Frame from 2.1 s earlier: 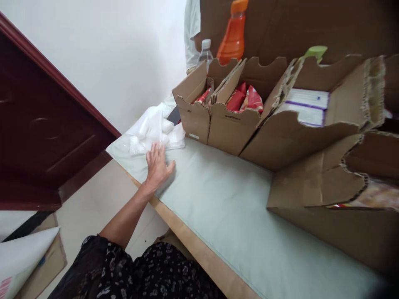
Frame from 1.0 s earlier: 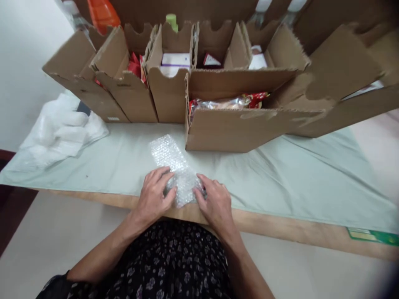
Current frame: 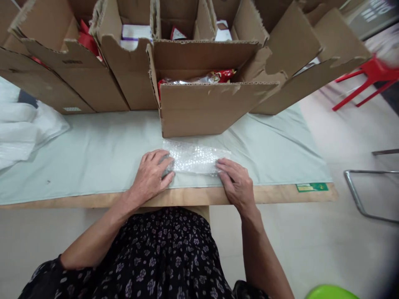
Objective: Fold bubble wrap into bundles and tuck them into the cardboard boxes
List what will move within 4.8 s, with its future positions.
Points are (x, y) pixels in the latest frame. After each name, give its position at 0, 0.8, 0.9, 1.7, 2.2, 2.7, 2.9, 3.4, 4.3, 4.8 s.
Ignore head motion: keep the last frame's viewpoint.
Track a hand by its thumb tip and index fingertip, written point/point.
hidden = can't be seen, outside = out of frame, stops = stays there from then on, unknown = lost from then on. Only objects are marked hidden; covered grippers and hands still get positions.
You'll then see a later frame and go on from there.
clear bubble wrap sheet: (196, 158) (197, 186) (191, 174) (190, 175) (187, 180) (190, 172) (188, 172) (186, 173) (171, 175) (173, 175)
left hand: (171, 170)/(174, 161) (150, 161)/(149, 165) (150, 159)/(151, 162) (183, 187)/(180, 161) (164, 214)/(177, 188) (160, 173)/(163, 168) (158, 169)/(156, 159) (152, 171)/(150, 172) (140, 156)/(145, 147) (139, 161)/(144, 162)
right hand: (221, 170)/(214, 166) (228, 151)/(226, 149) (217, 149)/(216, 146) (210, 183)/(214, 162) (221, 203)/(216, 196) (219, 170)/(223, 176) (214, 167)/(221, 163) (214, 175)/(217, 173) (199, 192)/(198, 176) (203, 185)/(215, 161)

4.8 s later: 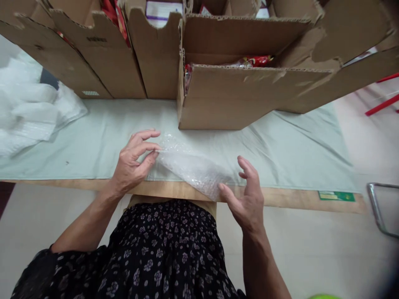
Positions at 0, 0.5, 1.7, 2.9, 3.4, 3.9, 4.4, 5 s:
clear bubble wrap sheet: (190, 168) (218, 220) (189, 162) (193, 156) (192, 156) (188, 164) (166, 149) (163, 145)
left hand: (157, 151)/(161, 152) (158, 205)/(163, 192) (174, 179)/(176, 160) (163, 155)/(161, 156) (161, 152)/(153, 146) (154, 148)/(147, 150) (152, 128)/(155, 116) (167, 193)/(169, 164)
right hand: (219, 181)/(236, 157) (274, 223)/(261, 217) (211, 198)/(203, 189) (222, 169)/(228, 151) (223, 159)/(229, 146) (214, 171)/(214, 160) (182, 172)/(175, 156) (181, 176)/(176, 168)

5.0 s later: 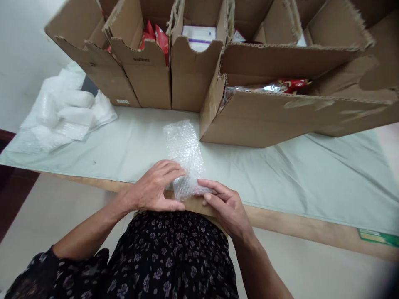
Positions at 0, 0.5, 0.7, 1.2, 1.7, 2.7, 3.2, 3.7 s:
clear bubble wrap sheet: (186, 158) (184, 161) (182, 161) (182, 164) (181, 163) (180, 169) (177, 175) (187, 178)
left hand: (186, 208)/(190, 177) (171, 182)/(178, 181) (171, 186)/(176, 183) (165, 178)/(165, 183) (163, 179)/(168, 169) (169, 183)/(171, 175) (169, 172)/(170, 164) (184, 184)/(187, 171)
right hand: (202, 192)/(196, 182) (201, 199)/(202, 175) (188, 192)/(184, 183) (185, 181)/(185, 173) (186, 195)/(180, 188) (187, 186)/(181, 181) (185, 187)/(182, 178) (195, 185)/(191, 181)

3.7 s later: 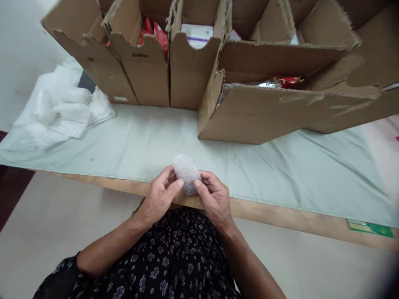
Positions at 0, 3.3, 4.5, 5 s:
clear bubble wrap sheet: (186, 174) (306, 166) hidden hidden
cardboard box with snack bag: (271, 96) (293, 144) (264, 142) (279, 158)
left hand: (184, 179)/(186, 167) (216, 166)/(213, 146) (200, 152)/(198, 146) (203, 159)/(202, 148)
right hand: (194, 180)/(190, 176) (291, 175)/(288, 177) (262, 188)/(263, 179) (276, 195)/(284, 188)

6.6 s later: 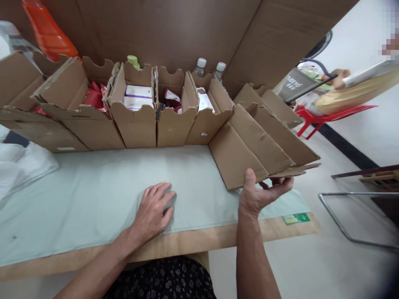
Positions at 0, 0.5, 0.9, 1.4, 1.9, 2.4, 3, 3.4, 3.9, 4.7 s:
cardboard box with snack bag: (259, 148) (250, 128) (241, 122) (237, 116) stops
cardboard box with white carton: (208, 108) (208, 108) (208, 108) (208, 108) (208, 108) (219, 136) (259, 197) (192, 170) (163, 145) (157, 146)
left hand: (168, 204)/(175, 195) (168, 205)/(175, 196) (168, 204)/(176, 196) (169, 204)/(176, 197) (169, 204)/(176, 196) (165, 199)/(171, 190) (186, 196)/(180, 166) (150, 190)/(143, 173) (134, 177)/(122, 161) (128, 177)/(113, 161)
right hand: (244, 169)/(285, 169) (230, 155)/(265, 143) (217, 160)/(228, 146) (240, 154)/(254, 146) (237, 141)/(245, 126) (242, 160)/(235, 156) (266, 243)/(271, 219) (214, 202)/(215, 190) (186, 171)/(192, 159) (184, 174)/(185, 166)

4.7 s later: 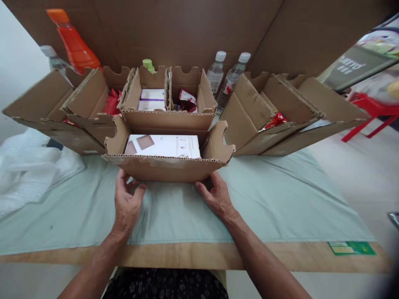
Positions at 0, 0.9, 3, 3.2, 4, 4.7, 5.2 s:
cardboard box with white carton: (168, 151) (177, 150) (166, 159) stops
clear bubble wrap sheet: hidden hidden (130, 226) (162, 233) (184, 222) (172, 217) (173, 220)
left hand: (140, 181)/(127, 166) (199, 131)/(198, 135) (94, 216)/(111, 214) (135, 219)/(151, 215) (140, 225)/(135, 225) (132, 215)/(131, 202) (149, 236)/(146, 213)
right hand: (198, 181)/(199, 172) (197, 181)/(199, 165) (190, 237)/(193, 204) (177, 245)/(176, 219) (220, 220)/(221, 216) (213, 238)/(208, 223) (216, 231)/(210, 229)

